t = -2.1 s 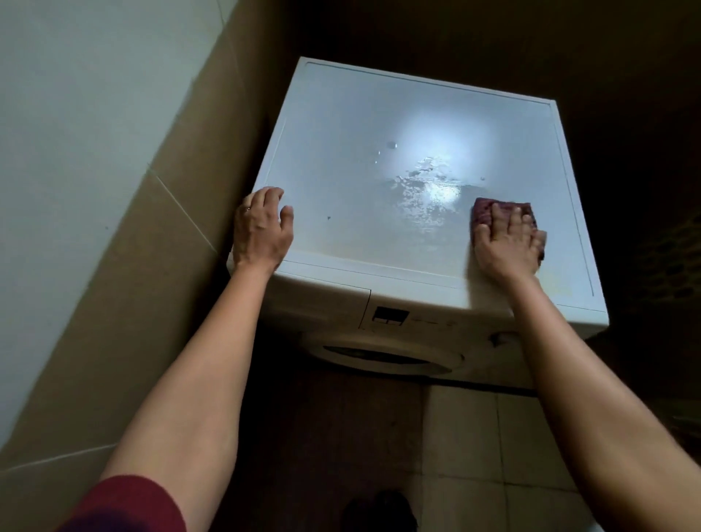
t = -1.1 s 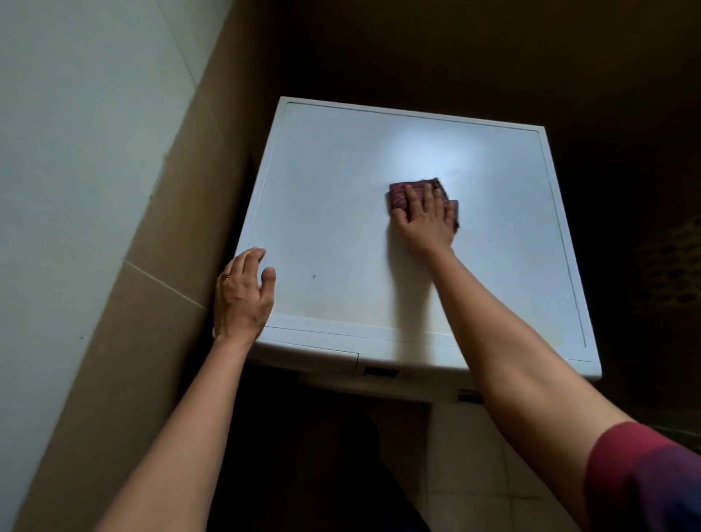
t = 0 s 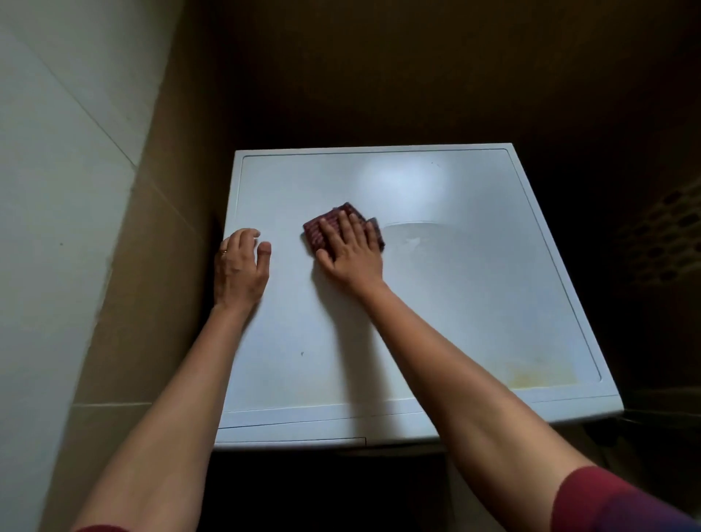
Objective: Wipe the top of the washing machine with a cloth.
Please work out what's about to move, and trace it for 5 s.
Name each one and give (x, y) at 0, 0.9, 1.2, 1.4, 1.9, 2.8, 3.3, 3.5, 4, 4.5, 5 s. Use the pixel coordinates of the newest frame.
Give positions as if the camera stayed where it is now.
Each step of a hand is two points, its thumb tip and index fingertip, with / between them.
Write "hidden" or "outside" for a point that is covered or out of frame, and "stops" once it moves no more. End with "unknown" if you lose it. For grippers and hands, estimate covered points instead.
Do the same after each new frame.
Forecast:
maroon checkered cloth: (342, 230) (364, 251) (317, 202) (403, 174) (395, 206) (472, 169) (275, 160) (256, 173) (391, 186) (496, 249) (283, 287)
left hand: (261, 241)/(257, 242) (246, 217)/(245, 211) (249, 208)/(247, 203) (270, 197)/(267, 192) (290, 197)/(287, 195) (284, 197)/(280, 195) (232, 231)/(227, 228) (223, 241)/(218, 239) (281, 259)/(270, 253) (269, 301)/(256, 286) (234, 349)/(216, 335)
right hand: (322, 249)/(327, 217) (338, 272)/(348, 251) (299, 218)/(304, 190) (382, 182)/(392, 161) (374, 217)/(383, 195) (450, 170)/(467, 152) (253, 175)/(259, 151) (236, 191)/(236, 167) (374, 199)/(377, 175) (466, 251)/(490, 232) (262, 316)/(262, 280)

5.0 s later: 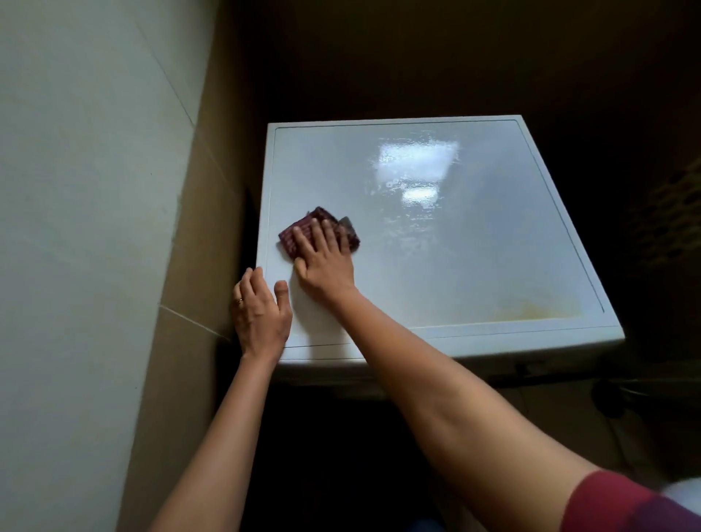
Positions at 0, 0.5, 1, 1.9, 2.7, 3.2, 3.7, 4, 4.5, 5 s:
maroon checkered cloth: (318, 235) (450, 242) (551, 297) (435, 298) (415, 197) (299, 294) (475, 307) (586, 314) (397, 331) (284, 333)
left hand: (279, 282)/(260, 275) (335, 293)/(309, 284) (324, 302)/(305, 293) (359, 299)/(344, 292) (315, 269)/(301, 265) (270, 299)/(255, 297) (392, 309)/(373, 297) (394, 321)/(373, 309) (291, 325)/(281, 323) (229, 349)/(226, 348)
right hand: (300, 260)/(299, 229) (433, 260)/(436, 231) (516, 295)/(544, 277) (416, 323)/(417, 293) (394, 208)/(404, 182) (292, 337)/(280, 306) (464, 339)/(456, 307) (564, 331)/(566, 302) (356, 352)/(383, 308) (264, 378)/(249, 343)

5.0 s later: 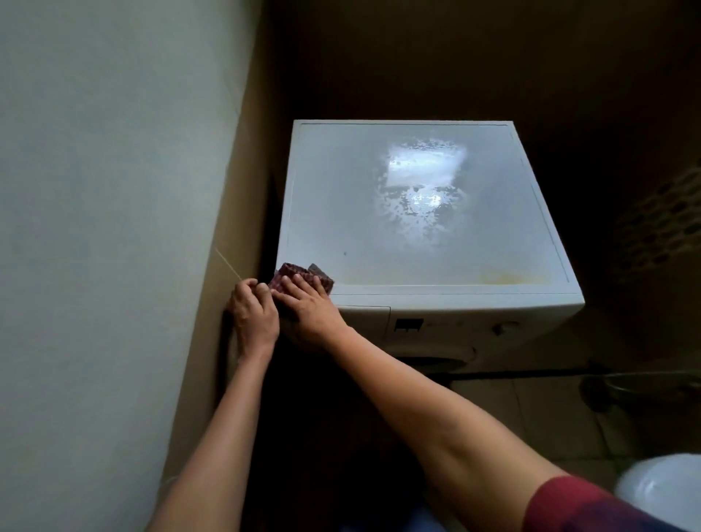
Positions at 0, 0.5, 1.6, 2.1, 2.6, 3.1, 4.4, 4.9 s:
maroon checkered cloth: (301, 282) (375, 281) outside outside hidden hidden hidden hidden
left hand: (258, 288)/(255, 290) (303, 261)/(311, 269) outside unknown
right hand: (283, 316)/(272, 288) (383, 275)/(366, 264) outside outside unknown

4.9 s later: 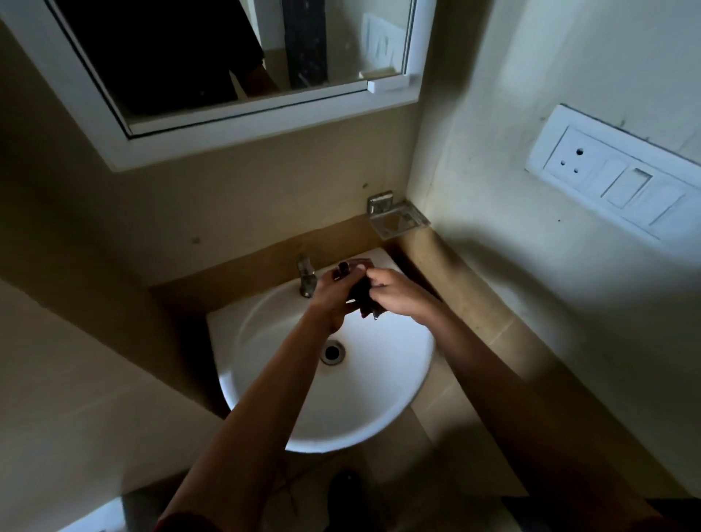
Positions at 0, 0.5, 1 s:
maroon checkered cloth: (359, 289) (376, 257) (391, 212)
left hand: (364, 272)/(365, 272) (360, 253)/(366, 249) (384, 226)/(381, 235)
right hand: (372, 291)/(353, 285) (394, 264)/(387, 254) (413, 204)/(406, 189)

